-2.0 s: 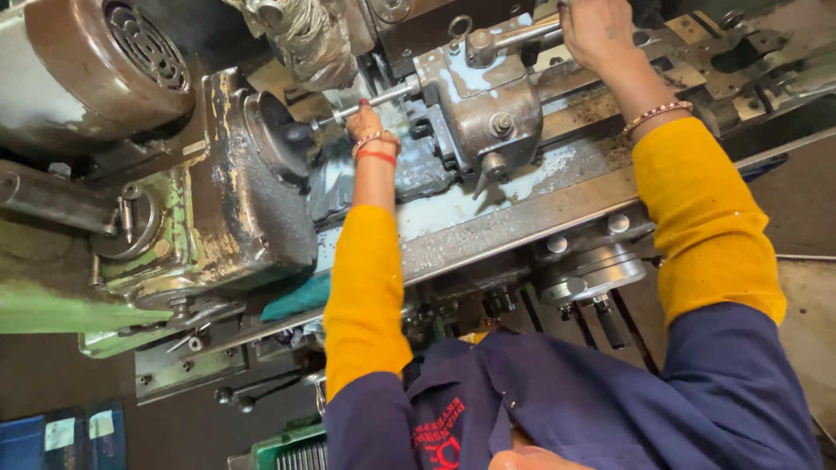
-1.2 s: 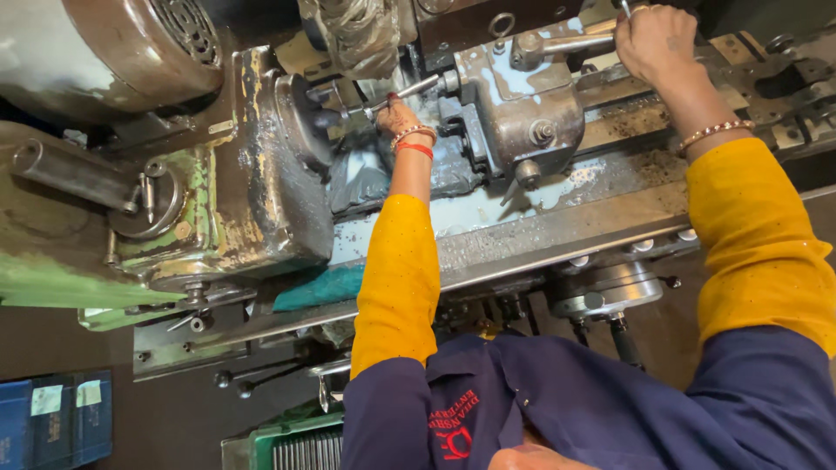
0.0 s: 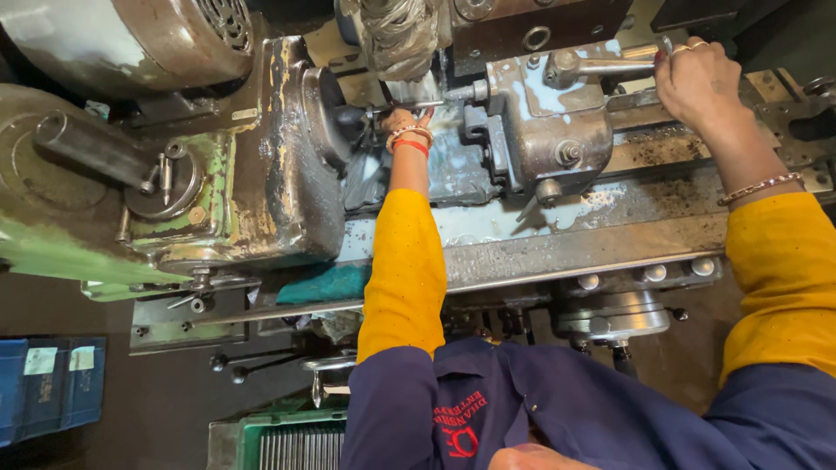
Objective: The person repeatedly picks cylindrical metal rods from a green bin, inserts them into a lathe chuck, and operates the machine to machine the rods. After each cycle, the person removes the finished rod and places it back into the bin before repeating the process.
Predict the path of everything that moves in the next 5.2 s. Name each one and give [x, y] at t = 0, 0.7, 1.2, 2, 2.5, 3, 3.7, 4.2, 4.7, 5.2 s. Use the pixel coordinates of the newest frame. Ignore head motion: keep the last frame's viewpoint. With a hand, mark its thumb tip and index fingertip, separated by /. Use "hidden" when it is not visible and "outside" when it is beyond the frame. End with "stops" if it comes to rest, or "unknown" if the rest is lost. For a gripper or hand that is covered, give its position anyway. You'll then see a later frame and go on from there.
steel rod: hidden [417, 114] [430, 121] [376, 389] [374, 405] [353, 418] [306, 437] [316, 432] [315, 423] [318, 429]
metal clamp collar with screw: hidden hidden [384, 122] [377, 373] [374, 392] [349, 406] [301, 428] [310, 421] [310, 411] [313, 418]
hex key: [665, 43] [670, 45] [499, 335] [446, 364] [406, 385] hidden hidden hidden hidden hidden
tailstock lever with black knob: [617, 65] [618, 65] [634, 63] hidden hidden hidden hidden hidden hidden hidden
left hand: [436, 110]/[401, 117] [434, 103]/[398, 113] [418, 99]/[398, 95] [397, 389]/[387, 370] [388, 391]/[394, 397] [366, 401]/[369, 408] [313, 421]/[326, 428] [320, 417]/[333, 419] [317, 413]/[331, 411] [325, 410]/[337, 419]
right hand: [660, 55]/[677, 70] [662, 54]/[678, 62] [520, 345]/[522, 338] [523, 318]/[530, 299] [419, 374]/[416, 390] [451, 391]/[447, 404] outside outside outside outside

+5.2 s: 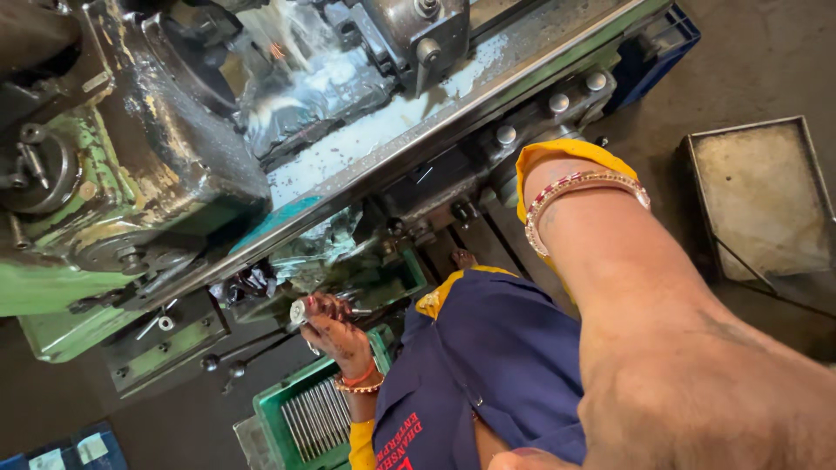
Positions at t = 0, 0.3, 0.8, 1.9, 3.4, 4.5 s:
steel rod: [308, 320] [310, 318] [320, 310] [350, 319] hidden hidden
metal clamp collar with screw: [299, 312] [300, 310] [311, 302] [342, 312] [369, 309] [360, 337]
hex key: hidden hidden [357, 243] [355, 290] hidden hidden
left hand: [308, 301]/[323, 307] [310, 304]/[322, 304] [320, 293]/[334, 296] [349, 303]/[358, 305] outside outside
right hand: outside/[724, 450] [771, 463]/[699, 448] [361, 232]/[367, 242] [358, 273]/[368, 284] [384, 300]/[372, 297] [371, 329]/[364, 325]

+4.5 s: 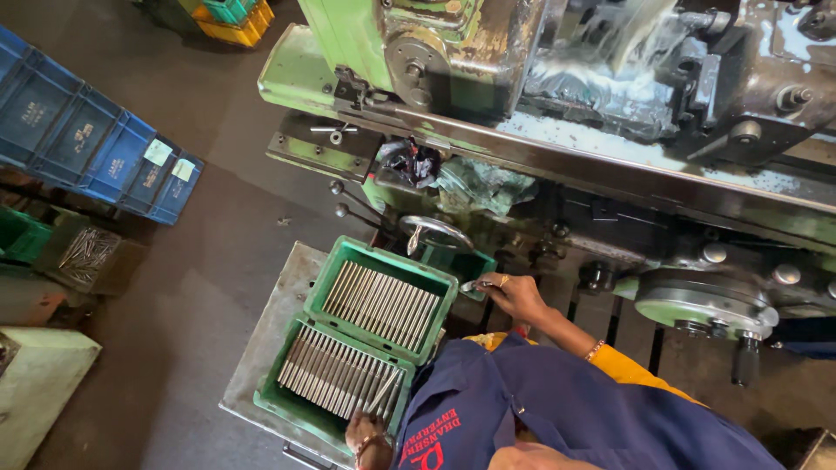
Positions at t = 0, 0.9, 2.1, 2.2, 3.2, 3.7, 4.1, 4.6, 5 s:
steel rod: hidden [662, 21] [662, 21] [662, 21] hidden hidden hidden hidden [640, 50]
steel rod: [381, 394] [459, 301] [554, 273] [566, 267] [688, 21] [671, 12] [658, 22] [667, 18] [659, 16]
metal clamp collar with screw: [469, 286] [515, 275] [535, 270] [547, 264] [619, 36] [605, 25] [592, 33] [593, 31] [590, 23]
hex key: hidden [547, 276] [554, 274] [567, 268] hidden hidden hidden hidden hidden
left hand: [359, 402]/[367, 401] [436, 264]/[434, 250] [537, 282]/[539, 264] [548, 275]/[552, 256] [647, 31]/[644, 44] [628, 19]/[622, 23] [608, 32]/[601, 35] [609, 32]/[617, 36] [626, 36]/[632, 38]
right hand: [482, 289]/[480, 281] [538, 280]/[537, 272] [568, 267]/[569, 299] [579, 260]/[580, 294] outside outside outside outside outside

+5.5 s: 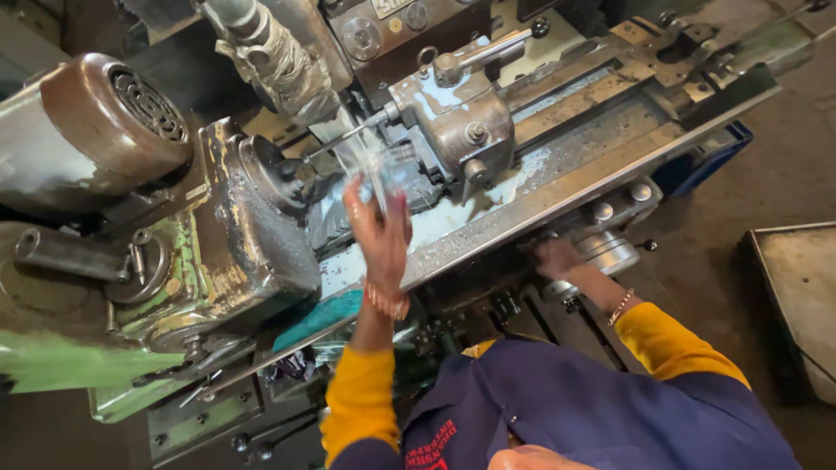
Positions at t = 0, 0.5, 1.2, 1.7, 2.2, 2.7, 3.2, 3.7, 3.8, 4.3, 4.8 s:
steel rod: [379, 189] [329, 389] [329, 455] [335, 462] [334, 467] [341, 457] [357, 429] [362, 422] [365, 416] [354, 448] outside
metal clamp collar with screw: [372, 161] [322, 373] [321, 436] [326, 443] [326, 446] [333, 438] [351, 416] [362, 415] [363, 408] [379, 403] [387, 412]
hex key: hidden hidden outside outside outside outside [378, 394] [377, 390] [376, 389] [389, 396] [401, 401]
left hand: [400, 198]/[377, 183] [350, 386]/[335, 376] [349, 451]/[331, 441] [354, 459]/[335, 445] [354, 462]/[334, 451] [356, 453]/[344, 442] [365, 407]/[373, 417] [371, 404]/[369, 410] [368, 400]/[372, 401] [376, 397]/[387, 385] outside/[348, 465]
right hand: [527, 264]/[527, 258] [516, 341]/[525, 355] outside outside outside outside [386, 378]/[389, 394] [383, 375]/[390, 390] [384, 371]/[390, 387] [388, 398]/[375, 394] [401, 403]/[392, 398]

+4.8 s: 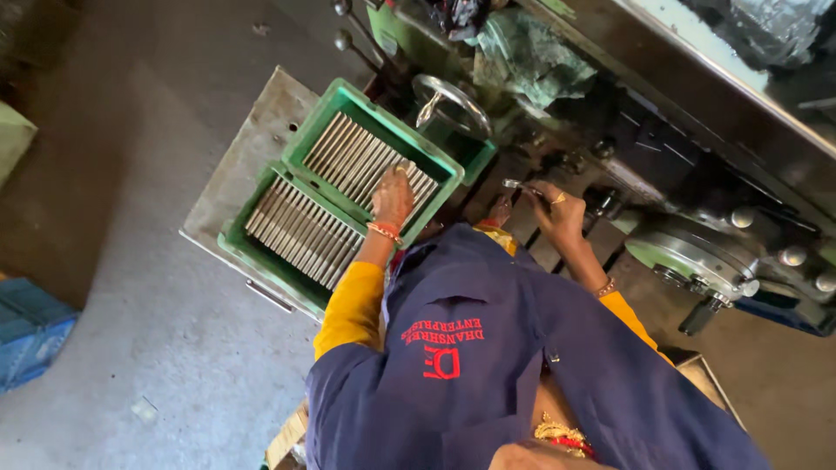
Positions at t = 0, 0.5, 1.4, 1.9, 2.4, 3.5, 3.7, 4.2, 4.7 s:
steel rod: hidden hidden [268, 216] [278, 164] [523, 219] [596, 212] [652, 195] outside outside
metal clamp collar with screw: [512, 184] [502, 192] [481, 198] [489, 194] [537, 183] [604, 210] [664, 193] outside outside
hex key: [533, 192] [526, 198] [504, 202] [516, 197] [561, 198] [614, 211] [686, 197] hidden hidden
left hand: [405, 179]/[405, 171] [359, 150]/[362, 143] [266, 214]/[246, 215] [287, 159]/[280, 152] [533, 195]/[539, 159] [596, 218]/[615, 202] [652, 202]/[675, 183] outside outside
right hand: [530, 192]/[532, 182] [520, 199]/[522, 190] [495, 203]/[499, 194] [513, 199]/[514, 191] [550, 199]/[560, 189] [631, 209]/[615, 245] [713, 202]/[678, 234] outside unknown

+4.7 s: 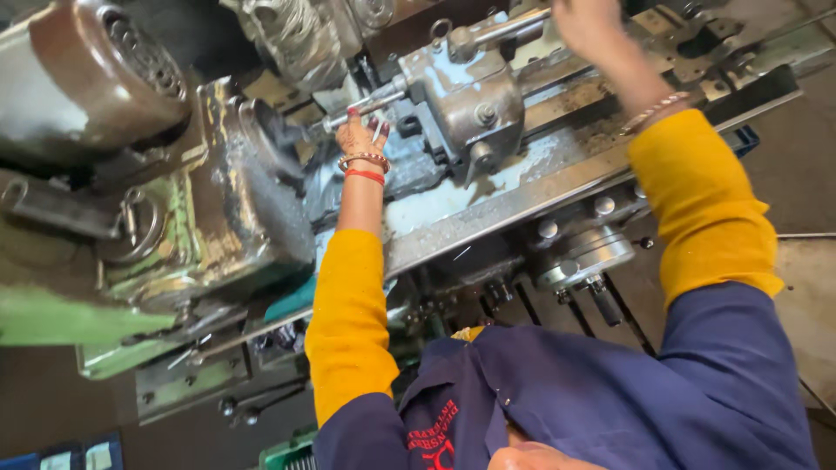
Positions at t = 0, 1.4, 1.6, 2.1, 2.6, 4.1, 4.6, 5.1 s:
steel rod: [362, 102] [363, 109] hidden hidden hidden [395, 127] [384, 302] [376, 353]
steel rod: [368, 110] [357, 99] [357, 112] [351, 121] [345, 117] [353, 111] stops
metal clamp collar with screw: hidden hidden hidden hidden hidden hidden [381, 287] [374, 341]
hex key: hidden hidden hidden [539, 11] hidden [491, 274] [449, 296] [406, 319]
tailstock lever with black knob: hidden [506, 40] [505, 38] [506, 36] [501, 44] [525, 37] stops
left hand: [351, 109]/[359, 114] [348, 106]/[346, 109] [346, 113]/[343, 114] [354, 114]/[338, 122] [365, 117]/[345, 127] [390, 110]/[376, 106] [396, 307]/[383, 288] [373, 341]/[379, 345]

